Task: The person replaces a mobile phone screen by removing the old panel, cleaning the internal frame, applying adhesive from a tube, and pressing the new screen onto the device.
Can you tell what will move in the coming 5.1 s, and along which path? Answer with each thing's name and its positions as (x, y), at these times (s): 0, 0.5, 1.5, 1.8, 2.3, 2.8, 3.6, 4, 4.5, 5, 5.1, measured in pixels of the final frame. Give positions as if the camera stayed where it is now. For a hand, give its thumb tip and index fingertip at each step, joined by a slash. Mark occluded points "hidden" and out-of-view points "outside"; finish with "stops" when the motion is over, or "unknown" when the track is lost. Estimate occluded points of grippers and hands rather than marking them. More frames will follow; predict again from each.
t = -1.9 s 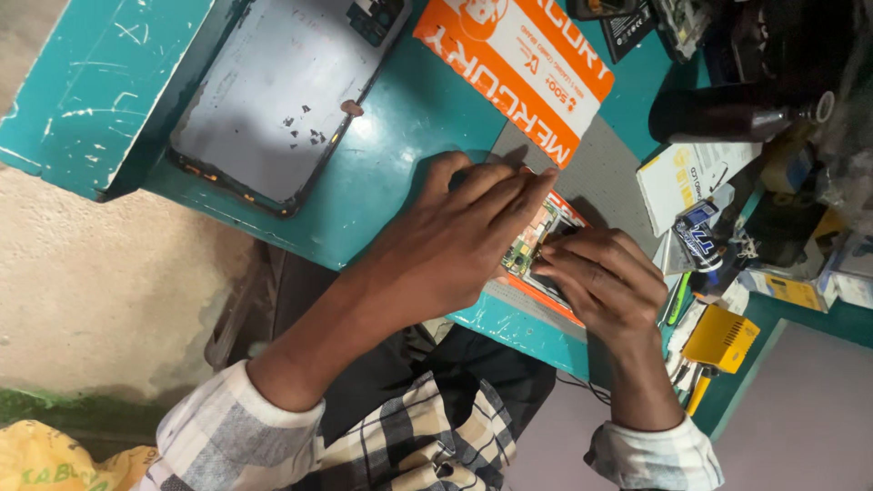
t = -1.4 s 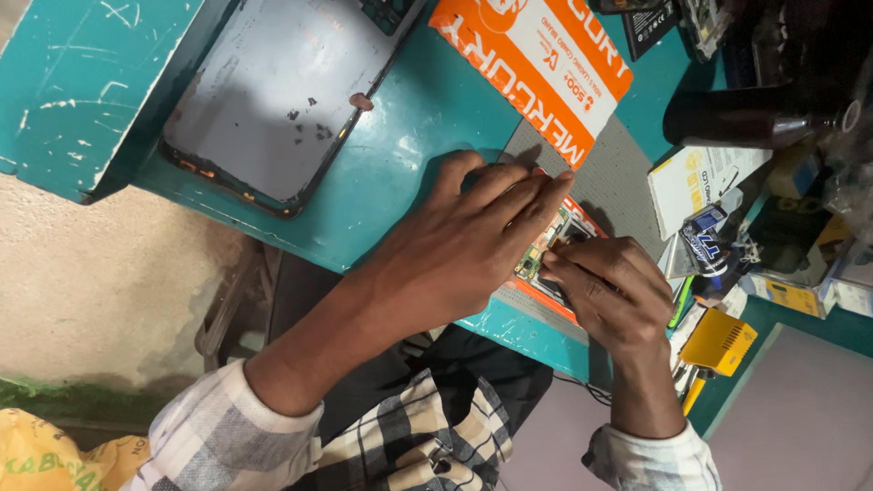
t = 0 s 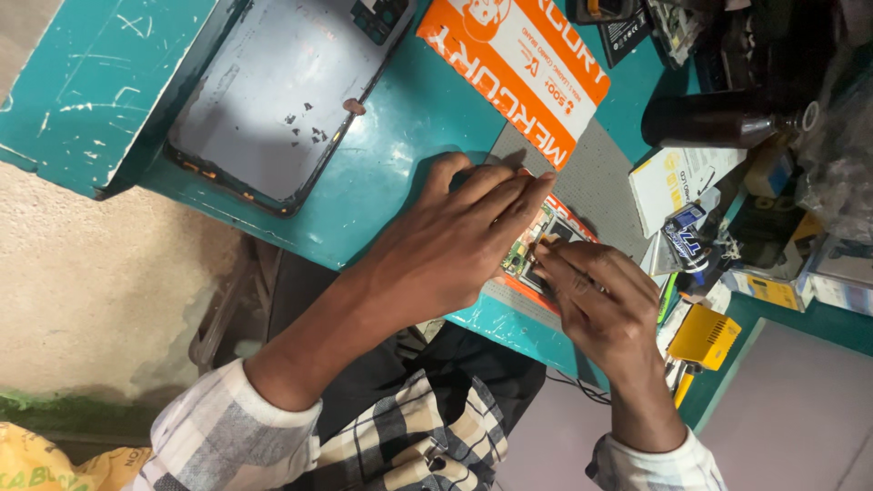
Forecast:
left hand: (499, 237)/(542, 175) (505, 232)/(541, 173) (502, 227)/(545, 168) (500, 227)/(542, 168) (498, 227)/(544, 170) (495, 225)/(541, 167) (502, 221)/(532, 158) (501, 226)/(527, 158) (507, 230)/(534, 159) stops

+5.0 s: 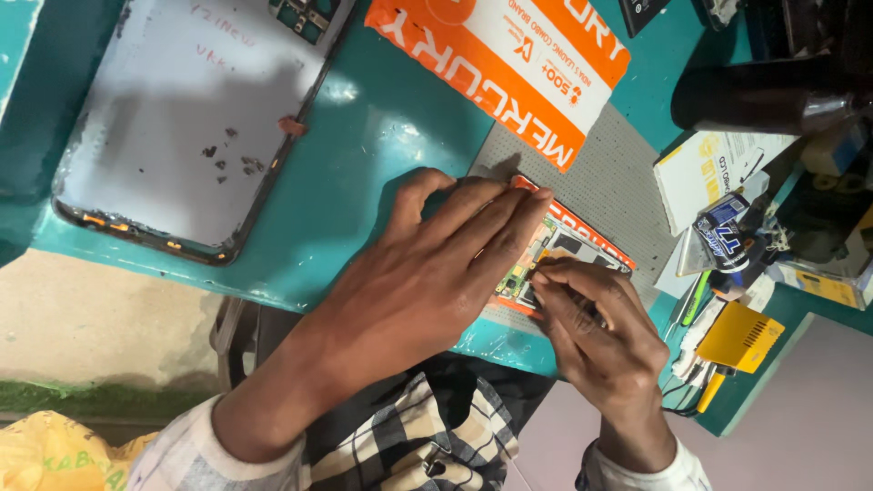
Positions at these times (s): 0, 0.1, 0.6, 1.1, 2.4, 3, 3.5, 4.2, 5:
left hand: (493, 268)/(533, 190) (492, 269)/(532, 191) (493, 265)/(530, 187) (492, 266)/(528, 189) (493, 262)/(529, 187) (496, 261)/(530, 187) (478, 254)/(531, 189) (487, 266)/(544, 191) (501, 293)/(577, 201)
right hand: (540, 295)/(541, 275) (539, 295)/(541, 275) (541, 292)/(543, 274) (534, 298)/(530, 274) (537, 293)/(530, 274) (537, 293)/(531, 271) (535, 295)/(530, 273) (531, 294)/(531, 274) (540, 320)/(545, 297)

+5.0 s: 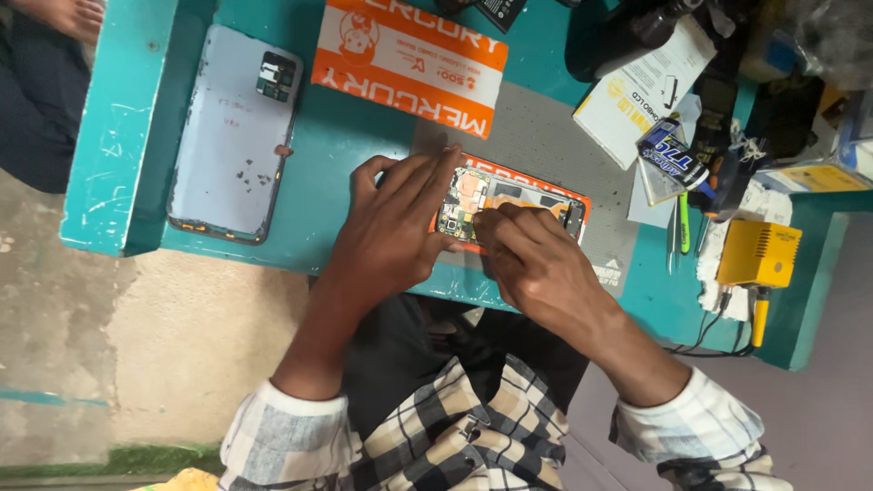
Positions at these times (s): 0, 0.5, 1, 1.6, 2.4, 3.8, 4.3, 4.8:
white phone battery with yellow edges: (659, 180) (659, 180) (659, 180) (659, 180) (659, 180) (665, 174) (683, 203) (687, 285)
left hand: (453, 241)/(453, 148) (459, 247)/(455, 145) (460, 248)/(454, 143) (459, 246)/(453, 140) (462, 246)/(457, 140) (454, 240)/(469, 128) stops
right hand: (495, 257)/(483, 232) (493, 255)/(482, 229) (500, 256)/(486, 233) (502, 229)/(491, 208) (507, 230)/(502, 202) (635, 185)/(731, 137) (664, 210)/(683, 195) (801, 280)/(738, 304)

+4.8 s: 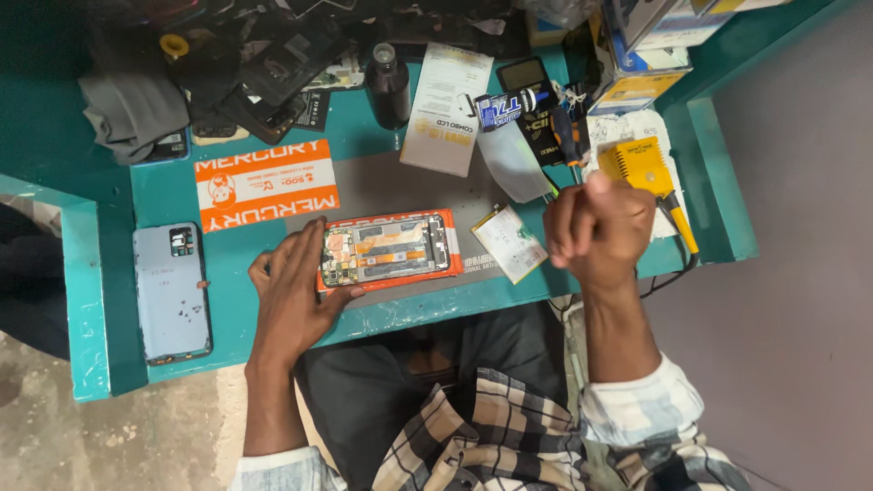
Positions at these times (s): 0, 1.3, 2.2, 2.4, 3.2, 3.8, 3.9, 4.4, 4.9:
white phone battery with yellow edges: (510, 244) (511, 235) (502, 227) (502, 230) (509, 242) (428, 249) (424, 249) (412, 253) (395, 257)
right hand: (586, 191)/(569, 235) (525, 265)/(515, 237) (492, 228)/(502, 209) (492, 256)/(501, 204) (548, 235)/(505, 211) (436, 284)/(427, 249) (432, 285)/(421, 251) (433, 285)/(404, 256) (414, 287)/(382, 258)

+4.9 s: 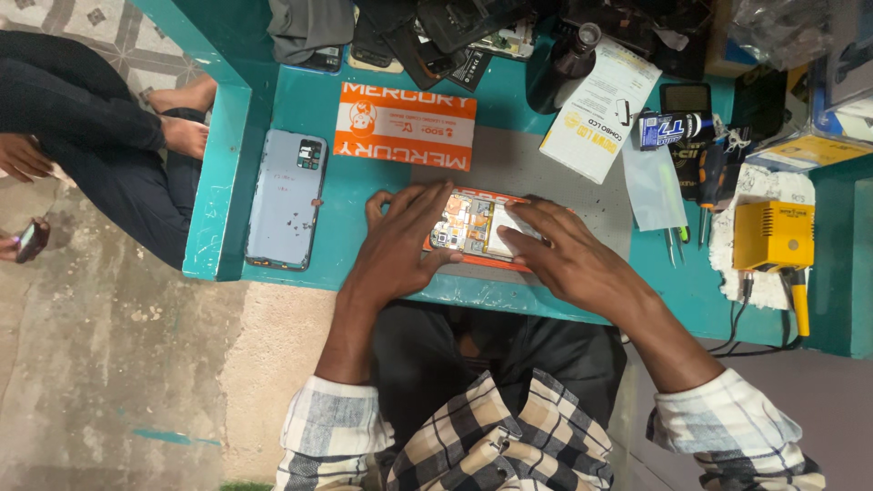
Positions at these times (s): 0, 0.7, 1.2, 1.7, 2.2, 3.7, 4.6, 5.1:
white phone battery with yellow edges: (518, 233) (499, 230) (497, 231) (502, 231) (496, 233) (478, 239) (487, 230) (479, 234)
right hand: (520, 268)/(504, 230) (502, 264)/(482, 229) (493, 261)/(478, 230) (534, 254)/(527, 235) (509, 262)/(483, 213) (489, 249)/(478, 221) (490, 257)/(467, 210) (491, 260)/(485, 241)

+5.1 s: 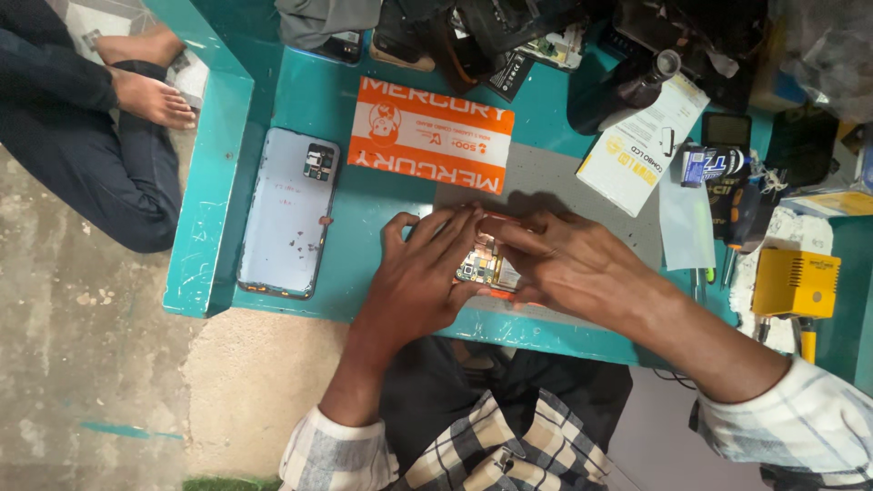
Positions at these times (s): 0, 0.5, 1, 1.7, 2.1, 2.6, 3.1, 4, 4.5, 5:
white phone battery with yellow edges: (510, 273) (514, 266) (518, 262) (517, 265) (517, 265) (519, 265) (518, 268) (534, 264) (539, 275) (543, 280)
left hand: (480, 291)/(476, 218) (480, 295)/(475, 216) (484, 293)/(475, 216) (486, 296)/(479, 220) (481, 293)/(481, 218) (479, 293)/(476, 216) (479, 295)/(474, 216) (475, 295)/(472, 217) (462, 287)/(472, 220) (474, 296)/(469, 218)
right hand: (522, 304)/(516, 281) (514, 303)/(504, 247) (505, 299)/(505, 254) (498, 306)/(497, 250) (496, 305)/(504, 271) (499, 309)/(490, 269) (496, 306)/(491, 275) (497, 312)/(480, 297) (500, 309)/(472, 299) (494, 306)/(485, 278)

